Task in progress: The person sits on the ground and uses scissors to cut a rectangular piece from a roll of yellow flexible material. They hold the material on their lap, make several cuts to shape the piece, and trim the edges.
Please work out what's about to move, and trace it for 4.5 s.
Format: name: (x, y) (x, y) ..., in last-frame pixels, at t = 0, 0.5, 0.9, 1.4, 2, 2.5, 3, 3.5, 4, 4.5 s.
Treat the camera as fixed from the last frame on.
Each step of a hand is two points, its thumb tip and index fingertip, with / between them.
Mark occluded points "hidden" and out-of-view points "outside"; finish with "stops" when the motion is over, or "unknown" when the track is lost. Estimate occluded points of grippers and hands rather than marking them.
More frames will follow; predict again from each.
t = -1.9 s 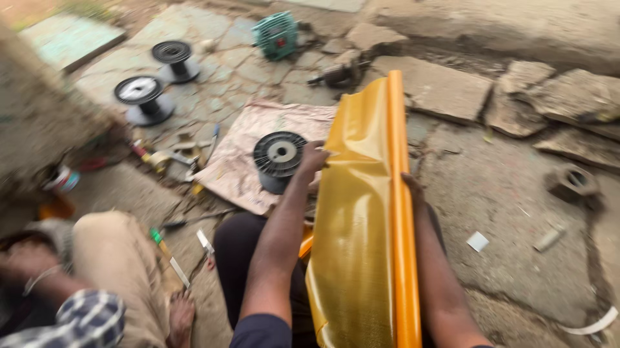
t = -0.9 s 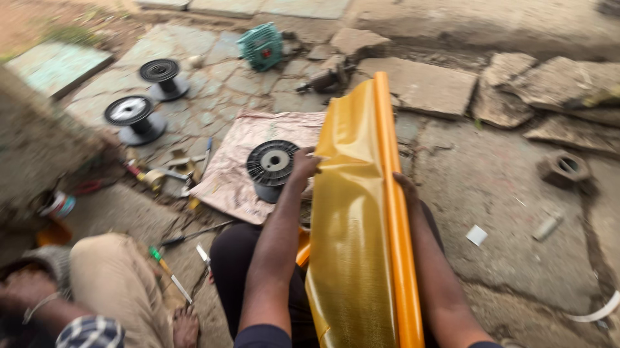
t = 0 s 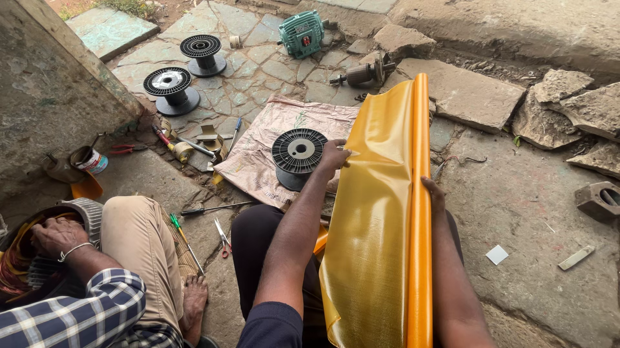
roll of yellow flexible sheet: (389, 213) (385, 216) (381, 214) (381, 217) (389, 219) (398, 222) (389, 221) (343, 237) (397, 256) (385, 257)
left hand: (354, 149)/(346, 138) (350, 153)/(345, 141) (345, 153)/(339, 141) (346, 154)/(342, 142) (353, 152)/(348, 141) (364, 160)/(361, 160) (352, 183)/(351, 176) (299, 206)/(297, 194) (385, 229)/(367, 208) (387, 291)/(385, 284)
right hand: (419, 172)/(410, 173) (417, 169)/(407, 170) (413, 173)/(401, 178) (416, 174)/(405, 176) (425, 175)/(413, 176) (429, 178)/(414, 176) (416, 182)/(403, 180) (349, 201)/(336, 202) (374, 207)/(364, 210) (384, 210)/(374, 217)

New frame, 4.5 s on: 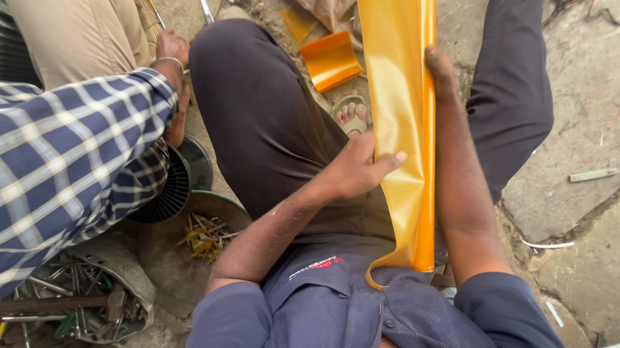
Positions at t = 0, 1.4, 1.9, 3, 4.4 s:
roll of yellow flexible sheet: (405, 111) (390, 115) (395, 103) (363, 71) (360, 76)
printed tan rectangular card: hidden hidden hidden (171, 140) (367, 132)
large silver scissors: hidden hidden hidden (412, 82) (420, 151)
left hand: (398, 158)/(396, 146) (328, 87)/(333, 94) (319, 93)/(324, 101) (135, 135)/(145, 121) (337, 134)/(344, 124)
right hand: (431, 47)/(412, 51) (411, 90)/(401, 77) (405, 87)/(395, 77) (386, 90)/(400, 80) (403, 152)/(403, 135)

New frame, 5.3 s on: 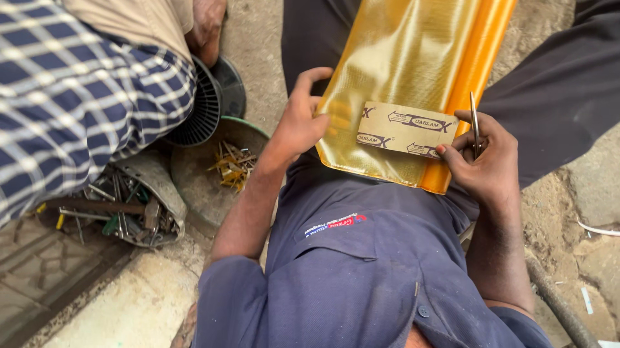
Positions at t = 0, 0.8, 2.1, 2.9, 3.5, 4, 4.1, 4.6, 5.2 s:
roll of yellow flexible sheet: (421, 63) (403, 80) (395, 91) (397, 91) (401, 66) (391, 56) (387, 56) (387, 74) (376, 18)
printed tan rectangular card: (407, 130) (356, 153) (344, 154) (345, 152) (337, 153) (324, 152) (321, 151) (321, 153) (309, 145)
large silver scissors: (476, 130) (407, 143) (383, 149) (398, 141) (455, 178) (443, 175) (441, 173) (481, 179) (484, 113)
left hand: (325, 118)/(327, 75) (329, 144)/(335, 132) (325, 146)/(333, 138) (325, 137)/(332, 142) (317, 138)/(322, 144) (304, 137)/(311, 143) (303, 136)/(309, 144) (301, 140)/(306, 148) (290, 129)/(296, 137)
right hand: (442, 145)/(457, 114) (391, 151)/(416, 142) (369, 173)/(382, 136) (388, 169)/(409, 123) (456, 192)/(466, 176) (431, 215)/(465, 206) (442, 208)/(464, 204) (496, 215)/(502, 214) (434, 128)/(437, 120)

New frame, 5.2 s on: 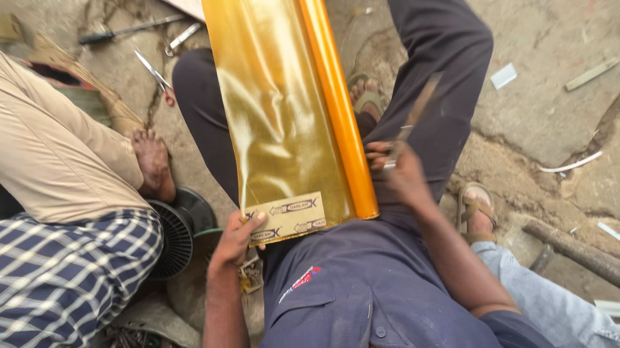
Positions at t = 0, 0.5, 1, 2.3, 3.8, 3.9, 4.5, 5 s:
roll of yellow flexible sheet: (286, 102) (291, 86) (338, 106) (327, 158) (322, 165) (322, 165) (317, 161) (309, 156)
printed tan rectangular card: (286, 218) (302, 204) (344, 196) (320, 211) (319, 216) (319, 215) (317, 218) (314, 219)
large silver scissors: (407, 126) (361, 112) (421, 108) (424, 273) (388, 246) (388, 247) (385, 249) (376, 239)
left hand: (263, 214)/(272, 217) (282, 201)/(291, 203) (323, 194)/(334, 194) (299, 215)/(307, 215) (295, 222)/(303, 223) (296, 221)/(304, 224) (294, 224)/(302, 224) (291, 225)/(298, 226)
right hand: (376, 155)/(377, 148) (357, 136)/(379, 122) (411, 125)/(428, 115) (447, 321)/(459, 323) (404, 288)/(423, 303) (404, 290)/(424, 305) (399, 294)/(426, 309) (389, 279)/(413, 296)

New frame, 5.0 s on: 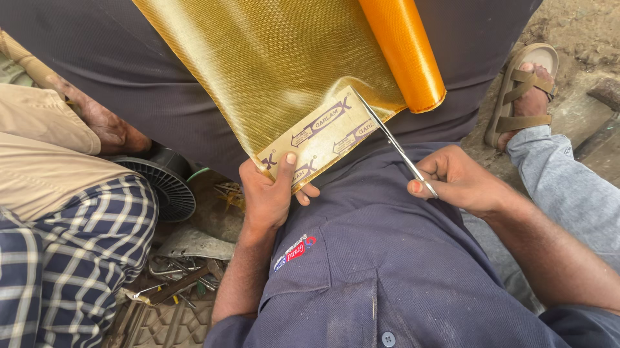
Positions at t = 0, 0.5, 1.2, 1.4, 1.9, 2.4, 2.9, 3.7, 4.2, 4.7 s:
roll of yellow flexible sheet: (295, 53) (294, 57) (296, 53) (302, 44) outside outside outside outside outside outside
printed tan rectangular card: (318, 137) (316, 143) (318, 141) (319, 138) (322, 95) (333, 64) (339, 33) outside outside outside
large silver scissors: (394, 143) (386, 138) (378, 124) (405, 140) (317, 64) (319, 40) (348, 11) outside outside outside
left hand: (292, 152)/(301, 147) (289, 156)/(298, 153) (291, 154)/(300, 150) (293, 148)/(304, 145) (309, 93)/(318, 87) (290, 31)/(286, 42) outside outside outside outside
right hand: (410, 188)/(436, 199) (402, 183)/(434, 192) (392, 169)/(417, 180) (424, 185)/(454, 179) (345, 82)/(347, 38) (354, 41)/(348, 19) (368, 15)/outside outside outside outside

